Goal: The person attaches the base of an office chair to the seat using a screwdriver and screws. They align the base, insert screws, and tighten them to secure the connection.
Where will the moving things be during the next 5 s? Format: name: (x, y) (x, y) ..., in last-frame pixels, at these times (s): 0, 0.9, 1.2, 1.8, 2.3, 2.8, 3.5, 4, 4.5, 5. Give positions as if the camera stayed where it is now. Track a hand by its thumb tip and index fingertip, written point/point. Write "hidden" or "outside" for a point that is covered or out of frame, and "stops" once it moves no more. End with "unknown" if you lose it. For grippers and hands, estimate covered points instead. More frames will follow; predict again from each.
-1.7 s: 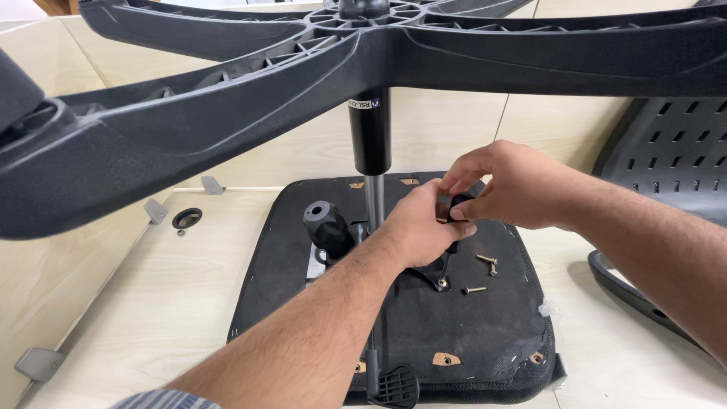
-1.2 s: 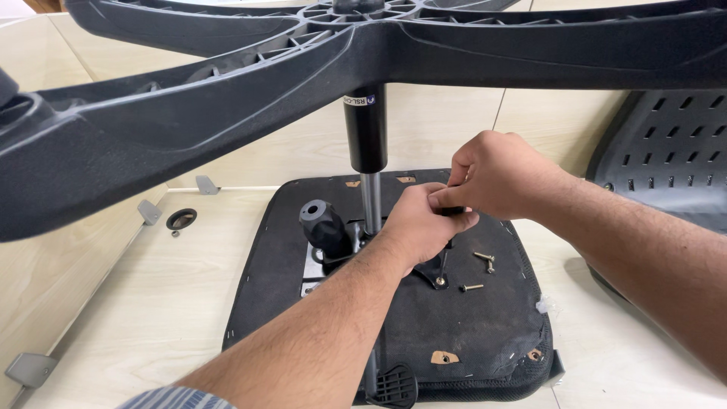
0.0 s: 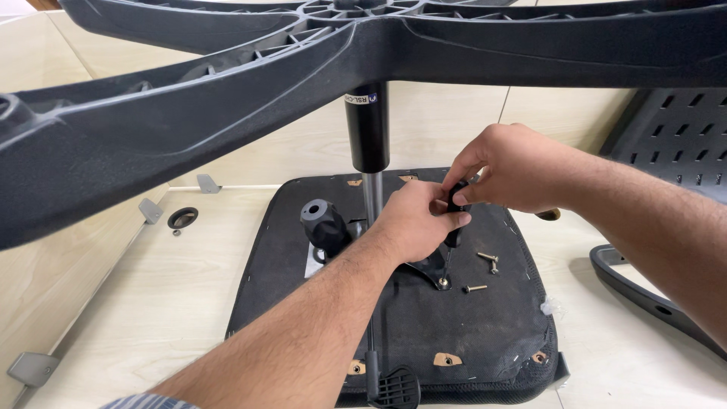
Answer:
black-handled screwdriver: (454, 222) (455, 222) (452, 219) (452, 203) (450, 204) (454, 192) (459, 195) (453, 202) (415, 209) (300, 247)
brass-coloured screw: (444, 282) (444, 282) (444, 284) (448, 279) hidden hidden (437, 268) (439, 269) (434, 279) (434, 279)
brass-coloured screw: (475, 289) (475, 289) (475, 289) (475, 289) (475, 289) (475, 289) (475, 289) (475, 289) (475, 289) (481, 263)
left hand: (466, 217)/(458, 208) (472, 223)/(461, 215) (476, 228)/(458, 222) (472, 223)/(465, 221) (471, 213)/(453, 193) (479, 201)/(473, 198) (482, 222)/(483, 221) (461, 228)/(469, 229) (444, 209)/(440, 206) (322, 208)/(314, 216)
right hand: (453, 201)/(450, 194) (451, 209)/(450, 200) (442, 211)/(453, 200) (436, 219)/(442, 206) (440, 222)/(441, 209) (446, 204)/(451, 197) (438, 207)/(449, 199) (435, 213)/(446, 207) (468, 214)/(466, 209) (475, 287)/(473, 280)

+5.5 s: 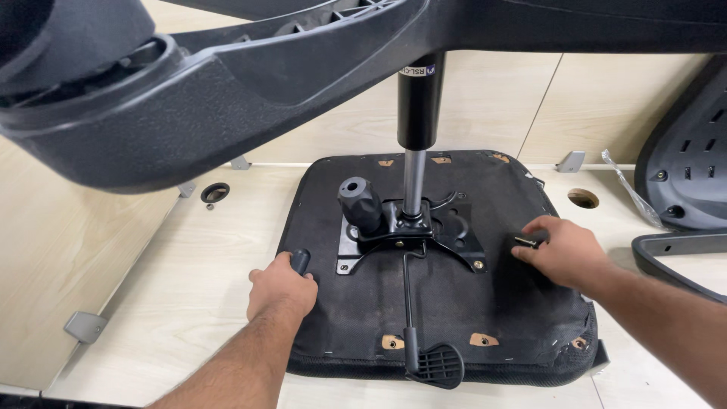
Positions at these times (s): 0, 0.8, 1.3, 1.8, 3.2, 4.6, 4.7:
black office chair seat with star base: (415, 173) (411, 174) (410, 174) (412, 182) (398, 182) (404, 187) (404, 186)
black-handled screwdriver: (298, 265) (289, 276) (262, 343) (251, 322) (296, 394) (282, 311) (280, 300)
left hand: (309, 278)/(289, 258) (299, 286)/(280, 269) (290, 333)/(285, 342) (276, 319)/(269, 316) (333, 363)/(331, 380) (308, 321)/(286, 307) (305, 312)/(288, 298)
right hand: (519, 254)/(531, 240) (571, 238)/(563, 224) (529, 232)/(556, 255) (545, 264)/(574, 293) (519, 229)/(531, 206) (547, 286)/(573, 283) (548, 297)/(580, 294)

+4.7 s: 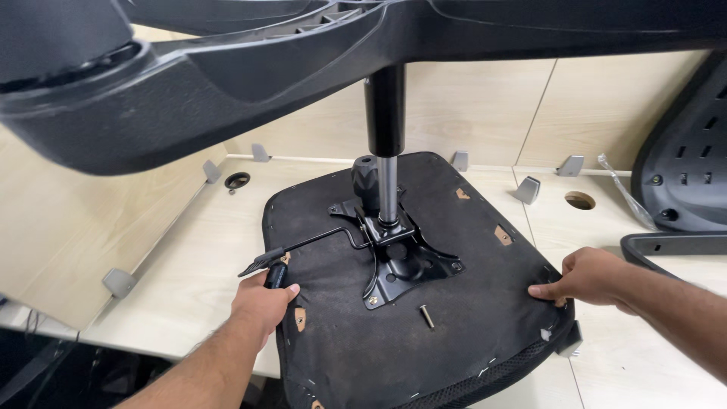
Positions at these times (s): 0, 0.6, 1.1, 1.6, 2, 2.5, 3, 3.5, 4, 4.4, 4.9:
black-handled screwdriver: (275, 278) (289, 234) (310, 243) (335, 259) (410, 286) (413, 283) (391, 255) (374, 256) (369, 267) (370, 270) (372, 283)
brass-coloured screw: hidden hidden hidden (445, 298) (431, 302) (428, 301) (425, 300) (422, 299) (425, 303) stops
left hand: (296, 290)/(283, 278) (298, 250)/(291, 230) (321, 256)/(304, 238) (347, 275)/(331, 259) (401, 293)/(428, 292) (396, 300)/(423, 295) (392, 270)/(404, 261) (383, 279)/(385, 270) (378, 288)/(373, 284) (383, 288)/(377, 284) (397, 279)/(404, 271)
right hand: (533, 296)/(567, 296) (518, 363)/(554, 391) (506, 325)/(504, 318) (452, 301)/(456, 299) (442, 301)/(439, 301) (427, 303)/(433, 303) (419, 305)/(441, 312) (433, 297)/(445, 300) (437, 304)/(457, 306) (447, 296)/(450, 296) (474, 299)/(484, 286)

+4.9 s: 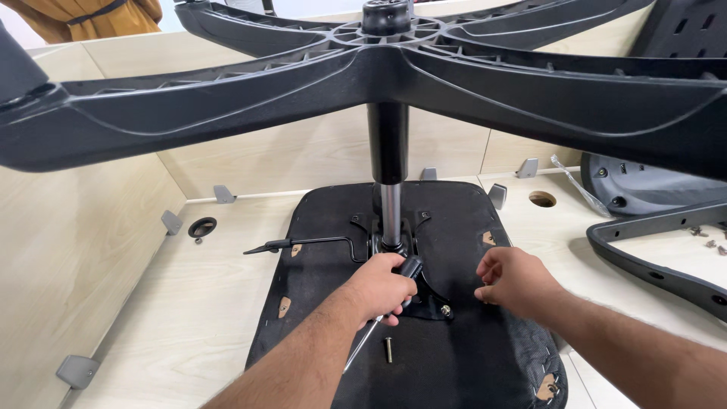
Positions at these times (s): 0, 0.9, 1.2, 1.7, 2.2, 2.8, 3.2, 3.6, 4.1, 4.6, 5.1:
black-handled screwdriver: (390, 298) (434, 255) (469, 239) (473, 248) (474, 247) (475, 245) (473, 247) (476, 248) (472, 248) (471, 242) (474, 251)
left hand: (414, 290)/(417, 282) (449, 232)/(450, 226) (480, 231)/(483, 208) (485, 251)/(484, 222) (486, 261)/(480, 229) (499, 257)/(487, 225) (478, 251)/(498, 208) (504, 262)/(487, 231) (503, 258)/(474, 231) (506, 254)/(470, 227) (499, 264)/(471, 242)
right hand: (481, 297)/(488, 283) (473, 261)/(470, 252) (461, 248)/(466, 222) (464, 262)/(465, 243) (465, 268)/(467, 254) (462, 263)/(475, 265) (465, 263)/(468, 252) (463, 268)/(461, 250) (468, 266)/(467, 258) (463, 260)/(464, 257) (461, 270)/(471, 274)

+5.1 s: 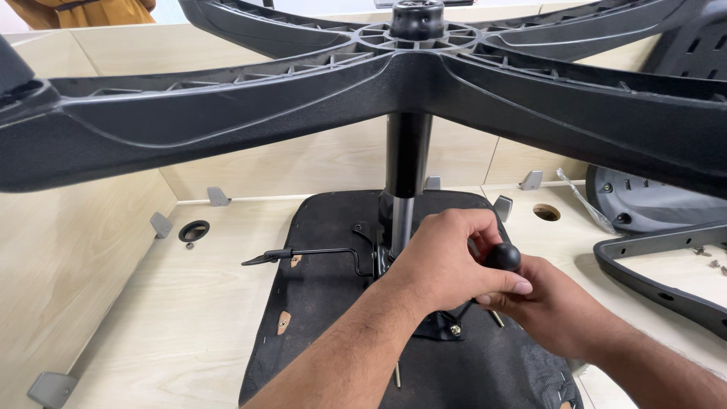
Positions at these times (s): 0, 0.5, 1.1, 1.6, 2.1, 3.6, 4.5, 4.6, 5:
black-handled screwdriver: (493, 273) (493, 259) (499, 261) (495, 262) (490, 262) (487, 257) (488, 255) (488, 255) (481, 262)
left hand: (526, 292)/(493, 265) (527, 272)/(500, 245) (537, 276)/(505, 249) (517, 273)/(512, 246) (514, 274)/(521, 236) (511, 267)/(517, 238) (523, 258)/(510, 236) (519, 258)/(505, 235) (501, 267)/(506, 243)
right hand: (476, 291)/(485, 295) (480, 280)/(480, 271) (487, 282)/(487, 274) (472, 292)/(484, 289) (486, 290)/(493, 284) (473, 288)/(483, 271) (464, 283)/(477, 270) (463, 280)/(473, 264) (474, 282)/(473, 252)

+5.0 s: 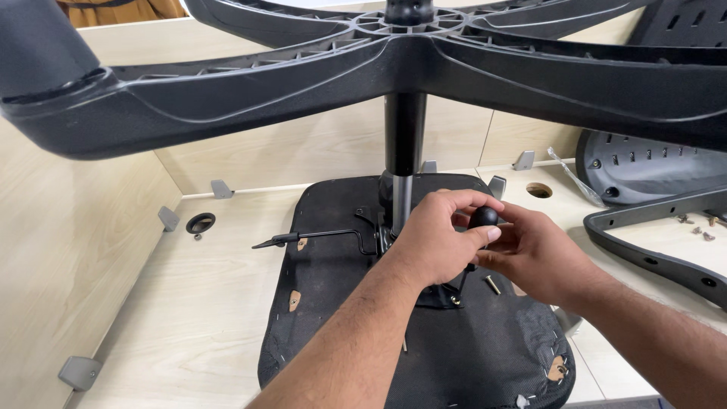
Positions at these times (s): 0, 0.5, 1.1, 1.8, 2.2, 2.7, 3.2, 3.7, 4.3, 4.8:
black-handled screwdriver: (478, 231) (479, 248) (483, 240) (487, 239) (480, 234) (483, 229) (477, 250) (481, 241) (474, 249) (492, 241)
left hand: (496, 232)/(500, 211) (504, 253)/(486, 231) (519, 243)/(495, 221) (501, 243)/(514, 215) (504, 232)/(493, 213) (503, 224)/(505, 203) (530, 238)/(480, 232) (508, 258)/(486, 223) (456, 298)/(450, 295) (459, 300)/(452, 297)
right hand: (473, 249)/(471, 224) (476, 265)/(463, 235) (481, 256)/(463, 235) (475, 264)/(464, 233) (461, 258)/(475, 249) (461, 259)/(472, 255) (465, 269)/(473, 257) (470, 263)/(464, 252) (455, 262)/(459, 266) (473, 251)/(473, 252)

